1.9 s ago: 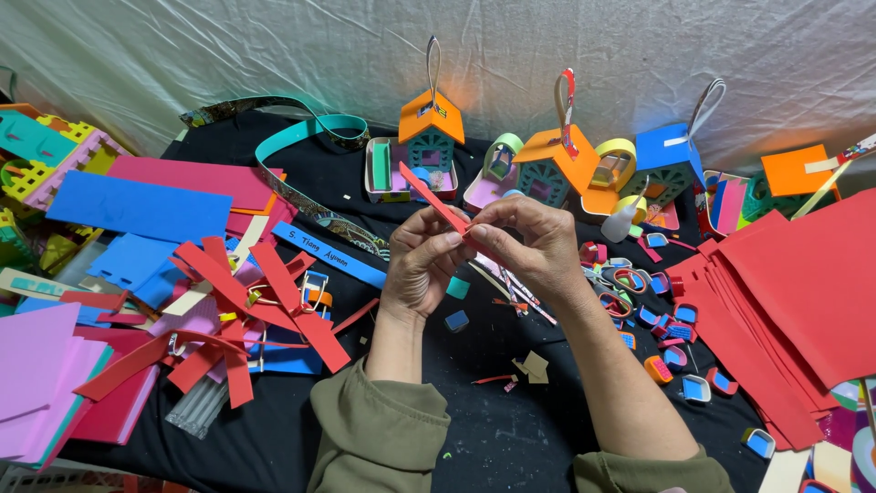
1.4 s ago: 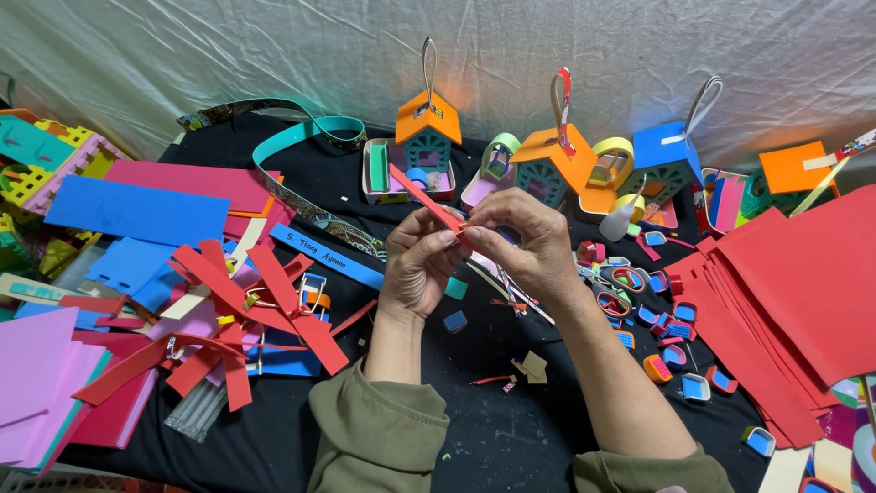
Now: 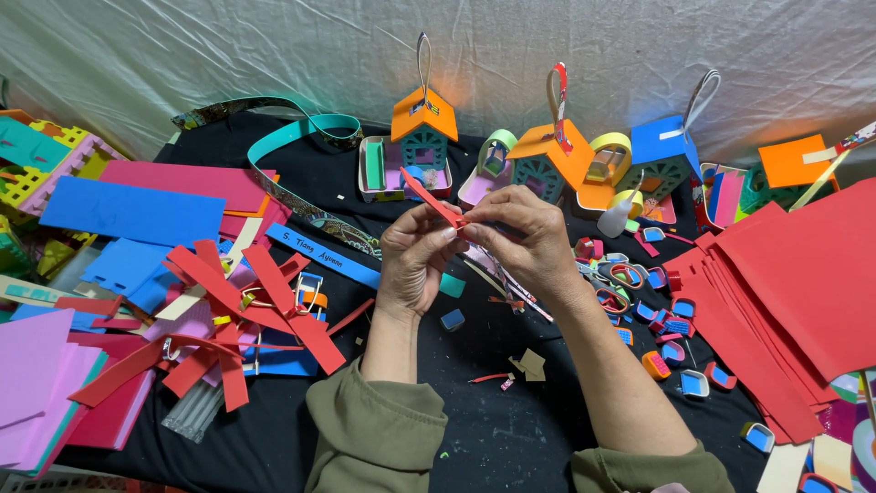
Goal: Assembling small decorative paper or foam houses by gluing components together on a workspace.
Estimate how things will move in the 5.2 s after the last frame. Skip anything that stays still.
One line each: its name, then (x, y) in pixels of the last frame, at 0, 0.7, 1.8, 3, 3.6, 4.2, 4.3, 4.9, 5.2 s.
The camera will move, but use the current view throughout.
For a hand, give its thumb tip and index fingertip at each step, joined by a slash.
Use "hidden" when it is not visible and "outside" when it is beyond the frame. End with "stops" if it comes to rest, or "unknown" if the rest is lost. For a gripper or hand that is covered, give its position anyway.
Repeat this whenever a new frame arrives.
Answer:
red foam strip with small loop: (441, 208) (438, 208) (449, 236) (456, 207) (444, 203) (466, 187) (467, 184) (478, 193) (476, 193)
left hand: (456, 229)/(448, 204) (453, 227)/(447, 202) (435, 232)/(446, 206) (439, 227)/(430, 184) (470, 217)/(467, 217) (477, 227)/(469, 214) (473, 223)/(470, 216) (469, 225)/(470, 232) (471, 226)/(472, 235)
right hand: (465, 226)/(464, 216) (463, 228)/(463, 212) (483, 254)/(483, 238) (487, 214)/(496, 192) (466, 208)/(462, 211) (472, 211)/(474, 181) (475, 210)/(476, 179) (478, 209)/(486, 174) (480, 208)/(485, 175)

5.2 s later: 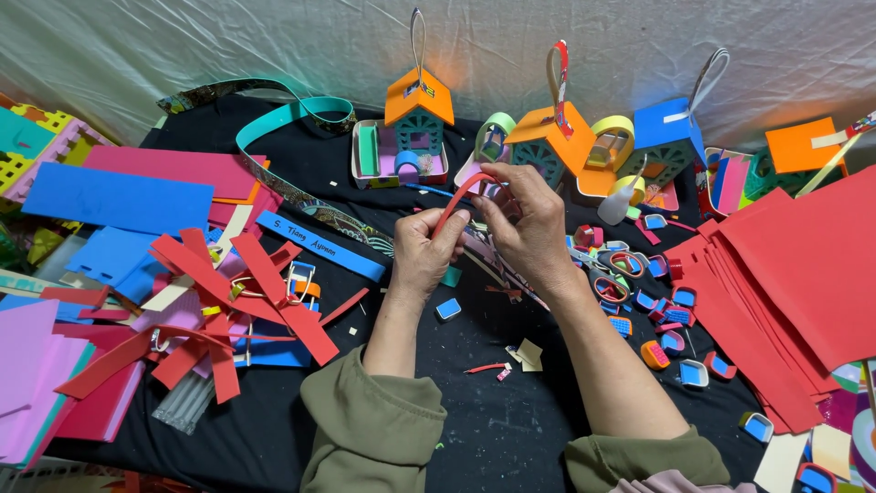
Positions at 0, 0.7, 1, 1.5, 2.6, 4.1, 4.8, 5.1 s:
red foam strip with small loop: (474, 179) (462, 159) (492, 129) (468, 163) (381, 162) (417, 188) (424, 213) (422, 208)
tiny blue foam basket with white rim: (448, 308) (448, 308) (448, 308) (448, 308) (448, 308) (524, 222) (517, 231) (567, 216)
left hand: (468, 213)/(469, 222) (451, 202)/(461, 217) (474, 221)/(470, 211) (411, 200)/(414, 190) (366, 194)/(356, 189) (387, 219)/(389, 207) (391, 215)/(393, 203) (388, 212)/(388, 202)
right hand: (477, 195)/(483, 161) (485, 186)/(490, 150) (545, 148)/(538, 136) (512, 178)/(508, 168) (460, 315)/(442, 288) (529, 213)/(514, 205) (515, 228)/(500, 219) (570, 214)/(557, 209)

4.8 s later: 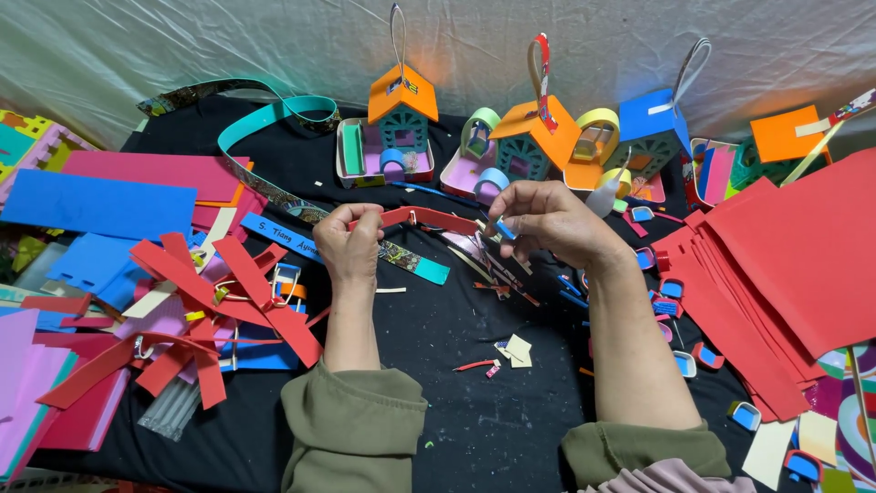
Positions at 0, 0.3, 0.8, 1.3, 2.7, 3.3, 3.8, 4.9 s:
red foam strip with small loop: (412, 214) (411, 208) (406, 197) (399, 198) (400, 194) (378, 213) (379, 221) (379, 221)
tiny blue foam basket with white rim: (505, 230) (555, 213) hidden hidden hidden hidden hidden hidden
tiny pink and blue foam basket: hidden hidden hidden hidden (472, 232) (515, 221) (455, 209) (421, 194)
left hand: (378, 216)/(380, 204) (376, 213)/(376, 204) (368, 207)/(363, 196) (365, 205)/(362, 196) (365, 220)/(365, 209) (348, 208)/(346, 201) (464, 227)/(456, 187) (436, 205)/(412, 181)
right hand: (504, 227)/(488, 219) (559, 212)/(546, 206) (552, 250)/(543, 245) (539, 248)/(534, 245) (468, 245)/(467, 220) (509, 231)/(510, 216) (458, 213)/(458, 203) (548, 228)/(541, 226)

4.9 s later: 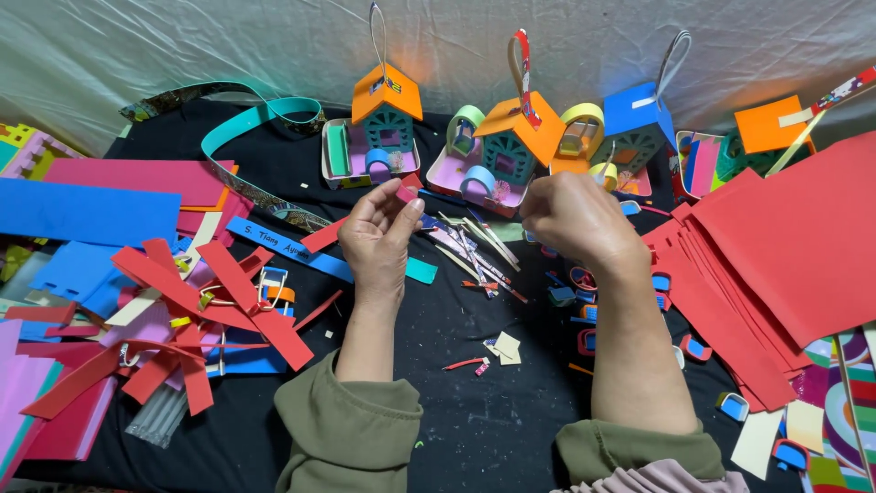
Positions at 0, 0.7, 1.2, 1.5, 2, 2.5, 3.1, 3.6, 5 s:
red foam strip with small loop: (342, 227) (342, 227) (342, 227) (342, 227) (342, 227) (342, 227) (342, 227) (342, 227) (382, 204)
tiny pink and blue foam basket: (407, 193) (413, 193) (411, 199) (513, 259) (511, 299) stops
tiny blue foam basket with cream rim: hidden hidden hidden hidden (539, 208) (476, 218) (446, 218) (439, 232) (445, 305)
left hand: (421, 204)/(396, 180) (416, 202)/(409, 178) (417, 212)/(413, 183) (520, 274)/(516, 241) (513, 261)/(512, 234) (476, 225)/(469, 202) (441, 225)/(446, 196) (427, 236)/(444, 205) (374, 230)/(376, 213)
right hand: (535, 224)/(527, 222) (537, 240)/(531, 230) (533, 243)/(533, 232) (537, 231)/(537, 228) (543, 217)/(538, 211) (489, 219)/(483, 214) (506, 243)/(495, 232) (511, 244)/(499, 234) (474, 219)/(459, 211)

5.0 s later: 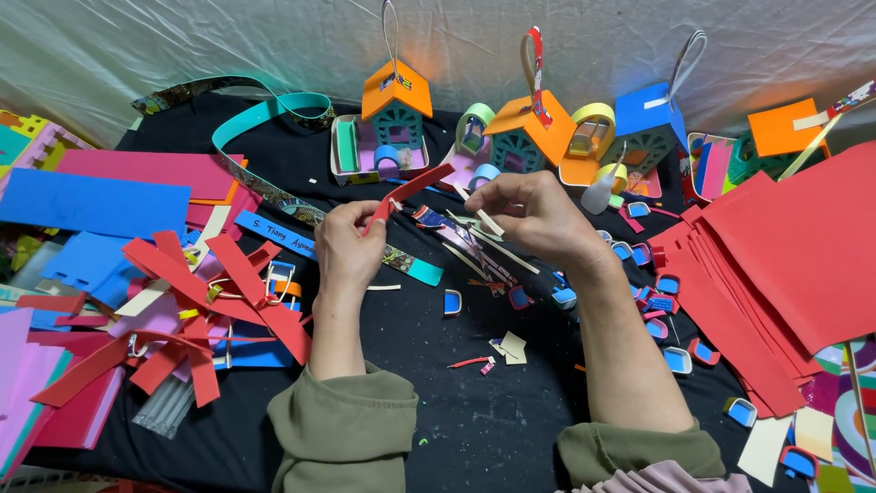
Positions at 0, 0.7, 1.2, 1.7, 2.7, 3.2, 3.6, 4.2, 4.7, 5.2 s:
red foam strip with small loop: (396, 199) (443, 198) (444, 197) (441, 195) (428, 222) (434, 224) (434, 224) (427, 226) (418, 219) (427, 220)
thin cream patterned paper strip: (482, 215) (486, 167) (481, 169) (468, 182) (453, 191) (458, 187) (456, 190) stops
left hand: (382, 226)/(384, 210) (447, 221)/(443, 197) (445, 221)/(445, 198) (436, 218)/(437, 203) (447, 232)/(445, 196) (452, 236)/(450, 205) (457, 237)/(449, 206) (451, 226)/(443, 200) stops
right hand: (483, 218)/(469, 209) (489, 162)/(493, 150) (478, 172)/(486, 152) (472, 184)/(464, 175) (453, 193)/(448, 186) (454, 195)/(451, 189) (452, 200)/(447, 190) (434, 244)/(443, 157) (443, 209)/(440, 196) (442, 203)/(462, 166)

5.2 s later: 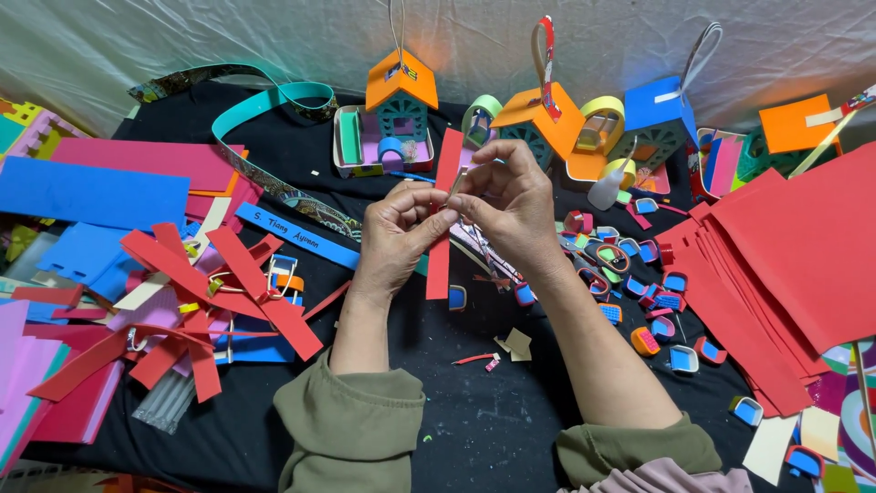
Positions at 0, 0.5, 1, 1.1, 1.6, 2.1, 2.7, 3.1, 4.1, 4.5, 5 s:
red foam strip with small loop: (442, 212) (442, 221) (442, 218) (442, 221) (442, 223) (429, 212) (410, 209) (444, 260) (452, 247) (456, 233) (438, 246)
tiny blue foam basket with cream rim: (457, 297) (457, 297) (457, 297) (457, 297) (457, 297) (457, 297) (455, 243) (455, 183) (440, 174) (425, 175) (430, 186)
thin cream patterned paper strip: (457, 182) (454, 180) (461, 182) (463, 182) (456, 193) (442, 185) (415, 172) (473, 202) (452, 178) (458, 178) (447, 193)
left hand: (460, 213)/(452, 193) (458, 205)/(452, 197) (456, 207)/(450, 195) (457, 208)/(449, 195) (457, 208)/(449, 194) (441, 199)/(433, 183) (423, 192)/(413, 182) (477, 224)/(471, 205) (456, 200)/(448, 187) (435, 190)/(434, 188) (434, 193)/(430, 214)
right hand: (449, 196)/(469, 158) (448, 194)/(452, 177) (450, 192)/(455, 180) (452, 191)/(455, 180) (457, 184)/(455, 178) (453, 219)/(457, 202) (462, 233)/(456, 233) (460, 174)/(463, 170) (449, 189)/(449, 177) (456, 189)/(451, 182) (451, 204)/(443, 196)

